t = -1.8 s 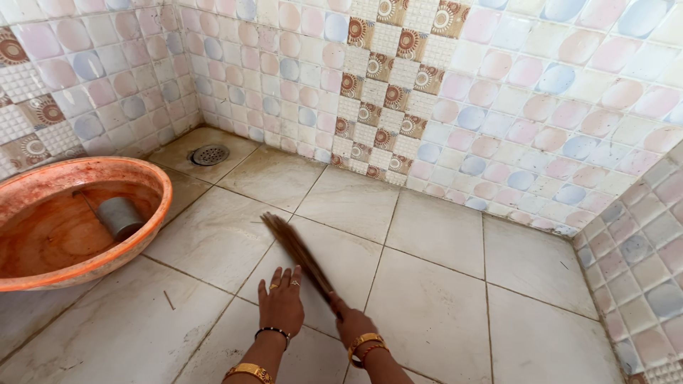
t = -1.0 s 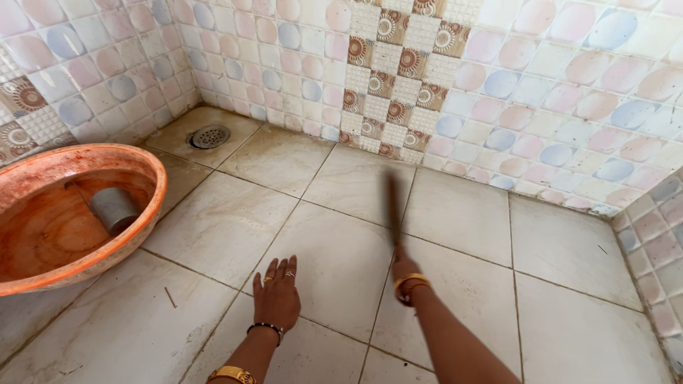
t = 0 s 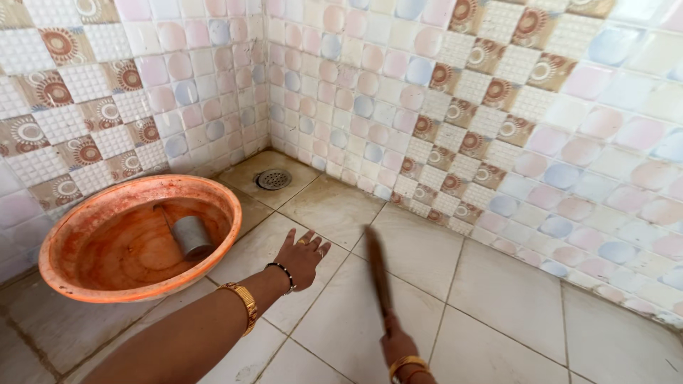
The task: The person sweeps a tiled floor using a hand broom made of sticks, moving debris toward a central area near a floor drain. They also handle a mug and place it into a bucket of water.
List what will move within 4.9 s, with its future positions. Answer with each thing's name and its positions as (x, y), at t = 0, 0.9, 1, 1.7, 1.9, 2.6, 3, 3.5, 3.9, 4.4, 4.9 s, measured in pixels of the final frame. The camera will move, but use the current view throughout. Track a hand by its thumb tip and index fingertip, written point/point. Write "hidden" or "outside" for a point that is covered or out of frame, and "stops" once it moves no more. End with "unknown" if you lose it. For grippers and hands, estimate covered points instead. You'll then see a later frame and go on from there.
stick hand broom: (380, 281) (297, 264) (302, 251) (286, 245) (314, 238) (331, 229) (354, 242) (417, 273) (453, 327) (472, 371) (450, 346)
left hand: (307, 267)/(327, 243) (275, 236)/(283, 214) (276, 238)/(285, 215) (265, 242)/(274, 220) (265, 241)/(274, 220) (274, 245)/(288, 223) (286, 250)/(300, 230) (306, 262)/(327, 244) (358, 300)/(383, 279) outside/(420, 357) outside/(422, 345)
right hand: (387, 335)/(391, 309) (333, 302)/(321, 279) (341, 292)/(331, 272) (320, 288)/(316, 271) (337, 274)/(333, 258) (359, 272)/(357, 253) (368, 290)/(368, 270) (430, 335)/(433, 312) outside/(441, 357) outside outside

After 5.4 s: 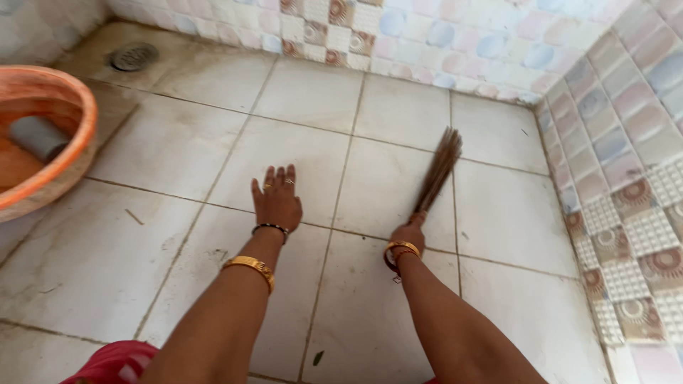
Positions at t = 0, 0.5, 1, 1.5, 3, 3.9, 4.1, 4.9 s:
stick hand broom: (435, 179) (342, 168) (416, 183) (291, 191) (376, 176) (393, 171) (441, 173) (473, 182)
left hand: (295, 199)/(289, 167) (294, 204)/(291, 173) (294, 204)/(291, 173) (287, 208)/(285, 178) (282, 205)/(282, 176) (335, 204)/(343, 182) (369, 204)/(380, 181) (378, 207)/(387, 183)
right hand: (402, 228)/(423, 214) (355, 232)/(361, 207) (391, 234)/(408, 217) (326, 254)/(318, 224) (382, 232)/(390, 208) (400, 235)/(405, 211) (431, 230)/(441, 213) (452, 231)/(467, 211)

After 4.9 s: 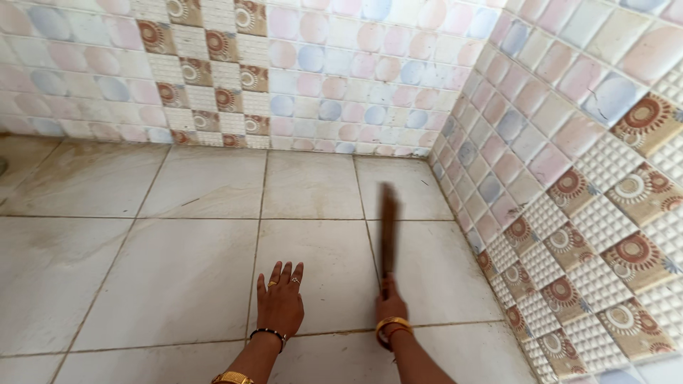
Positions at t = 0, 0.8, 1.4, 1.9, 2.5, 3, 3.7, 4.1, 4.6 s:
stick hand broom: (388, 239) (315, 242) (306, 232) (238, 233) (353, 206) (207, 244) (144, 312) (258, 252) (127, 313)
left hand: (294, 295)/(299, 265) (206, 309)/(209, 276) (202, 311)/(208, 275) (210, 284)/(215, 252) (220, 280)/(223, 252) (198, 301)/(203, 266) (172, 324)/(172, 284) (163, 333)/(167, 290) (164, 331)/(167, 289)
right hand: (381, 296)/(391, 270) (309, 309)/(321, 280) (319, 290)/(325, 266) (277, 291)/(277, 258) (351, 248)/(359, 232) (250, 304)/(244, 280) (228, 375)/(213, 347) (285, 316)/(292, 290) (231, 364)/(211, 343)

